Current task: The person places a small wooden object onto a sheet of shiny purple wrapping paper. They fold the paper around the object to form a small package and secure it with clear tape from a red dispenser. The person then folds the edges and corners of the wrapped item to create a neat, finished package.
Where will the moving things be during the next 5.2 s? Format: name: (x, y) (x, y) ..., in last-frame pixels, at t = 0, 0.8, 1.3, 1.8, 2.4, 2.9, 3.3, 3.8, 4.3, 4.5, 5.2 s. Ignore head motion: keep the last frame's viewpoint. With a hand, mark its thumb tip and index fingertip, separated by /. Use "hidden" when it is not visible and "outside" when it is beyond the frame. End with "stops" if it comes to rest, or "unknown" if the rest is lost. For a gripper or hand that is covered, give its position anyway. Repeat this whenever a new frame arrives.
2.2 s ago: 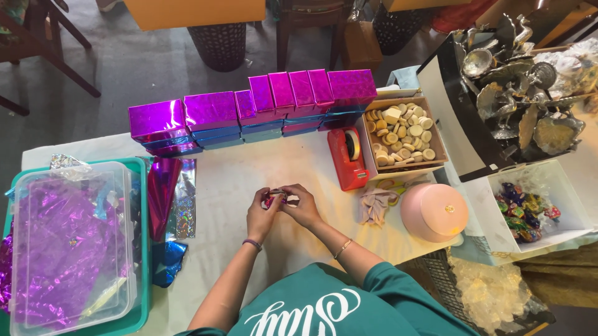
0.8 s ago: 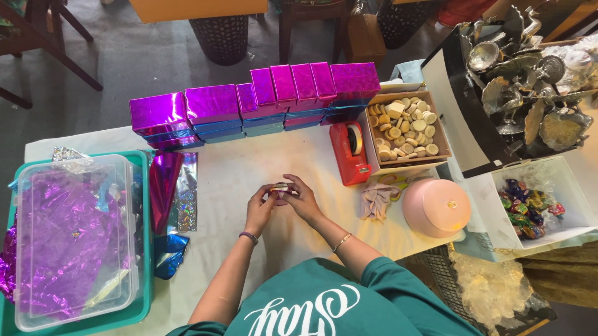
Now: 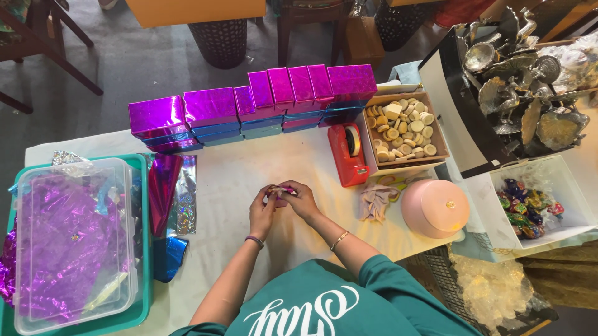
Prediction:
right hand: (280, 193)/(278, 187) (282, 194)/(283, 181) (282, 190)/(282, 174) (279, 181)/(277, 162) (284, 191)/(286, 176) (280, 192)/(287, 178) (282, 190)/(287, 177) (283, 190)/(288, 177) (282, 192)/(287, 179) (295, 195)/(293, 177) (293, 191)/(288, 189)

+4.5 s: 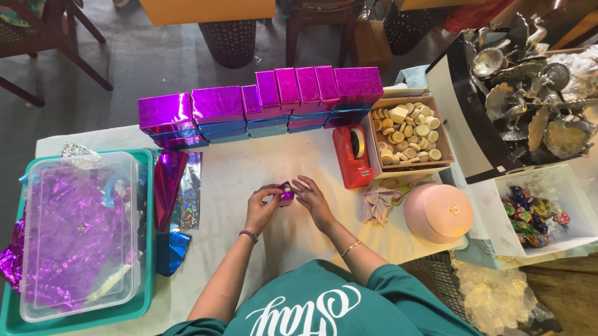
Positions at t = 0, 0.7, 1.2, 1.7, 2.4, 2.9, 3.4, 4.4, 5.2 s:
left hand: (278, 194)/(282, 191) (282, 196)/(272, 185) (282, 196)/(275, 189) (281, 194)/(279, 187) (277, 193)/(273, 185) (280, 195)/(281, 190) (279, 199)/(280, 196) (281, 196)/(280, 189) (283, 197)/(280, 189)
right hand: (299, 194)/(298, 176) (298, 190)/(293, 188) (292, 190)/(293, 185) (290, 192)/(287, 186) (286, 189)/(285, 183) (291, 196)/(284, 187) (289, 204)/(285, 194) (292, 203)/(283, 198) (287, 201)/(289, 187)

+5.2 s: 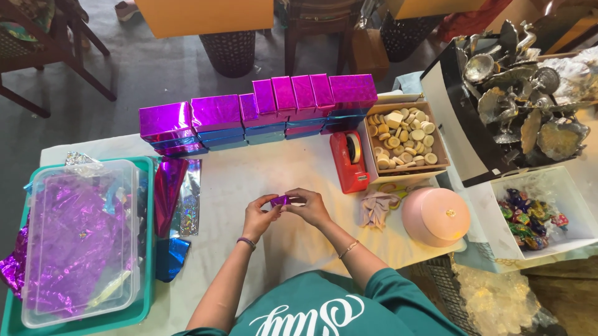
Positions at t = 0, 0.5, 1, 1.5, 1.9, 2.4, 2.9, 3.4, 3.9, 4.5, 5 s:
piece of clear tape: hidden hidden hidden hidden hidden hidden (365, 179) (363, 180) (348, 199) (312, 215) (295, 215)
right hand: (284, 208)/(286, 195) (286, 210)/(286, 197) (295, 211)/(297, 191) (368, 169)/(370, 168) (364, 172)/(367, 171) (366, 170)/(367, 171) (368, 179)/(377, 172) (365, 181)/(371, 179) (349, 198)/(349, 194) (310, 217)/(310, 215) (297, 217)/(306, 204)

